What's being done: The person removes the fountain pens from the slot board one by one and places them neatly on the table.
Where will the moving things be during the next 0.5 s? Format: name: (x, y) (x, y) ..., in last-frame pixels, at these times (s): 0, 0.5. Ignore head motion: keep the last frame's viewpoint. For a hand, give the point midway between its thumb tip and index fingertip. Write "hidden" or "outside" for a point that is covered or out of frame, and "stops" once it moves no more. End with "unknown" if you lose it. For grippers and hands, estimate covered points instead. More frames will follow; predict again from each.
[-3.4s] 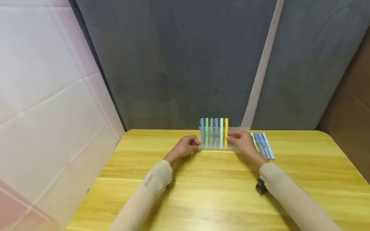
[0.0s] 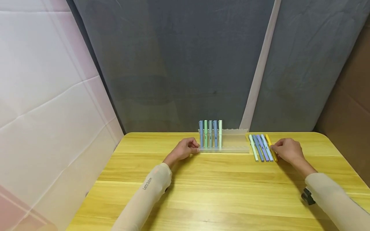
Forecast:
right hand: (263, 148) (246, 135)

